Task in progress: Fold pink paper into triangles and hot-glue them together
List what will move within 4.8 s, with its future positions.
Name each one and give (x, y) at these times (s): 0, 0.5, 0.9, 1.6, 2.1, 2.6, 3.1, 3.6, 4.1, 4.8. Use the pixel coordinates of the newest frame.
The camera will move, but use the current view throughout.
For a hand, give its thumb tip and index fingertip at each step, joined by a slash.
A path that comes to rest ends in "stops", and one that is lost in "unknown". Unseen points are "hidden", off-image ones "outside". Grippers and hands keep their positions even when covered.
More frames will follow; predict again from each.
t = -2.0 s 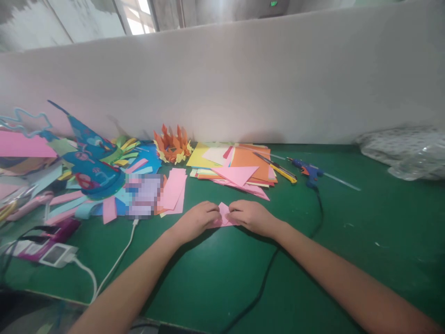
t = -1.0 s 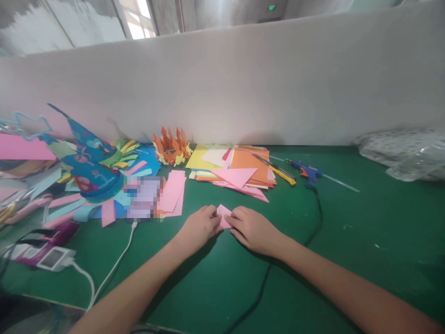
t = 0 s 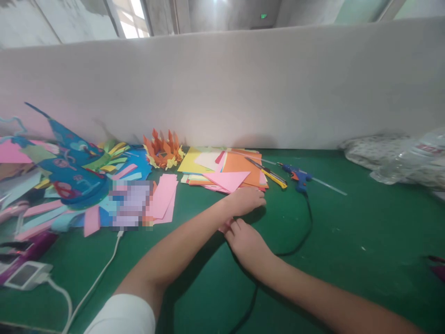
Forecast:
small folded pink paper triangle: (225, 226) (243, 206) (246, 203) (250, 199) stops
creased pink paper square: (229, 180) (229, 180) (229, 180) (232, 179) (228, 179) (220, 191) (218, 206) (215, 214) (217, 211) (222, 223)
left hand: (255, 204)/(261, 206) (251, 190)/(257, 194) (248, 200)/(258, 204) (217, 185)/(229, 169) (211, 181)/(219, 173) (218, 204)/(212, 194) (213, 209)/(213, 201) (205, 210)/(205, 202) (209, 218)/(210, 202) (220, 217)/(210, 208)
right hand: (230, 232)/(224, 230) (246, 212)/(243, 211) (250, 212)/(247, 208) (228, 225)/(231, 230) (229, 225)/(228, 226) (235, 214)/(233, 190) (236, 215)/(226, 212) (237, 214)/(229, 208) (230, 219)/(227, 221) (233, 216)/(233, 201)

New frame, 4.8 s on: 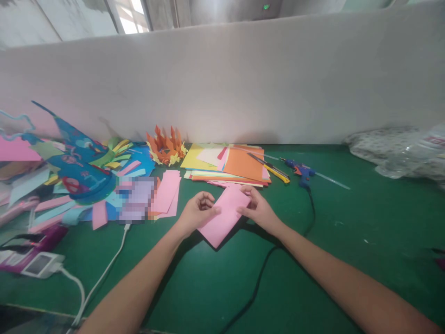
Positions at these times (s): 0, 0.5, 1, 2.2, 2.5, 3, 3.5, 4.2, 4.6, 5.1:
creased pink paper square: (225, 215) (230, 210) (231, 210) (224, 224) (221, 224) stops
left hand: (223, 209)/(213, 202) (227, 208)/(216, 197) (226, 208)/(214, 203) (213, 213)/(219, 206) (209, 211)/(217, 205) stops
right hand: (236, 208)/(236, 194) (231, 210)/(227, 207) (230, 209)/(228, 207) (229, 216)/(228, 204) (225, 220)/(225, 208) (229, 236)/(223, 206) (232, 246)/(223, 205) (230, 247)/(226, 202) (229, 234)/(233, 241) (233, 207)/(228, 199)

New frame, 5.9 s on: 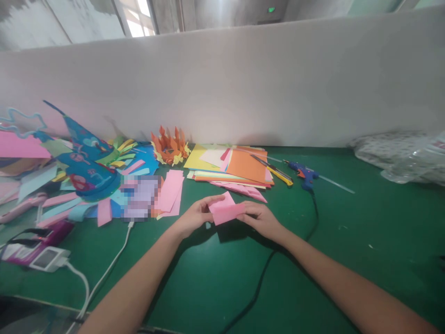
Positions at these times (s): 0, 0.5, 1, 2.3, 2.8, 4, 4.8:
creased pink paper square: (225, 210) (228, 225) (230, 225) (232, 222) (231, 220) (228, 221) (237, 221)
left hand: (220, 220)/(225, 198) (228, 217)/(231, 207) (229, 211)/(227, 213) (227, 208)/(224, 207) (227, 207)/(224, 208) (223, 204)/(219, 207) (229, 211)/(224, 209)
right hand: (237, 215)/(231, 216) (237, 213)/(243, 225) (236, 213)/(241, 218) (238, 208)/(235, 207) (239, 208)/(237, 207) (240, 206)/(242, 202) (238, 202)/(242, 205)

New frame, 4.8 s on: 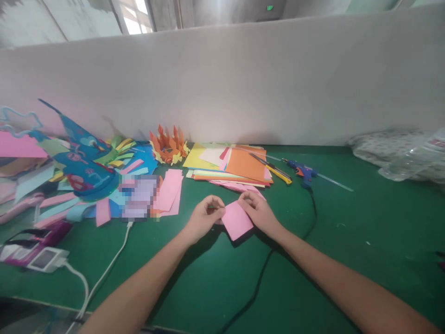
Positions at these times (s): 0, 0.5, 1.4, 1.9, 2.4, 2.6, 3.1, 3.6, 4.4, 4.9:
creased pink paper square: (236, 220) (230, 225) (229, 225) (228, 220) (231, 218) (229, 217) (239, 219) (239, 230) (244, 227) (238, 234)
left hand: (228, 210)/(223, 208) (215, 216)/(226, 220) (218, 218)/(230, 220) (214, 214)/(221, 199) (226, 209)/(223, 198) (225, 216)/(224, 197) (224, 214)/(221, 208) (233, 225)/(239, 197) (207, 222)/(232, 229) (230, 245)/(236, 225)
right hand: (238, 200)/(241, 203) (232, 211)/(228, 213) (241, 222)/(247, 231) (239, 236)/(232, 216) (241, 212)/(237, 216) (241, 208)/(243, 217) (245, 199)/(243, 202) (239, 204)/(244, 209) (244, 201)/(247, 205) (243, 206)/(246, 207)

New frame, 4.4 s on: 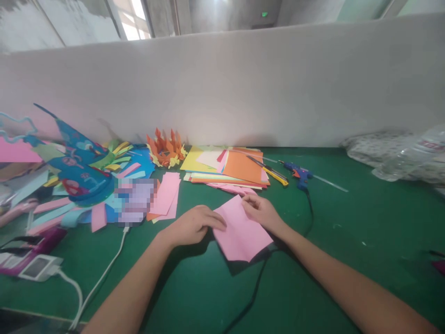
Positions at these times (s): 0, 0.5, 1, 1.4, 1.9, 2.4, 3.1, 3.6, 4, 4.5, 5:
creased pink paper square: (241, 230) (235, 237) (229, 235) (226, 233) (226, 233) stops
left hand: (203, 226)/(228, 233) (227, 248)/(232, 228) (219, 242)/(228, 221) (224, 241)/(222, 215) (224, 241)/(220, 213) (224, 240)/(223, 210) (224, 241)/(222, 209) (224, 242)/(221, 216) (224, 244)/(223, 216) (226, 228)/(222, 218) (229, 228)/(225, 210)
right hand: (241, 204)/(244, 208) (239, 209)/(243, 209) (240, 211)/(237, 211) (230, 217)/(227, 218) (229, 223)/(224, 226) (228, 225)/(222, 227) (227, 227)/(221, 226) stops

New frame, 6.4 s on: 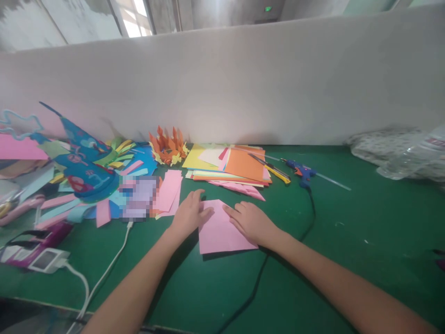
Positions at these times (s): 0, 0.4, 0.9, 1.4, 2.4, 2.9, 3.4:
left hand: (209, 206)/(205, 192) (209, 209)/(211, 210) (220, 220)/(220, 224) (221, 220)/(220, 226) stops
right hand: (230, 219)/(224, 207) (230, 218)/(223, 207) (231, 218)/(223, 206) (231, 218)/(223, 206) (227, 218)/(225, 218) (228, 221)/(225, 219) (226, 222)/(221, 220)

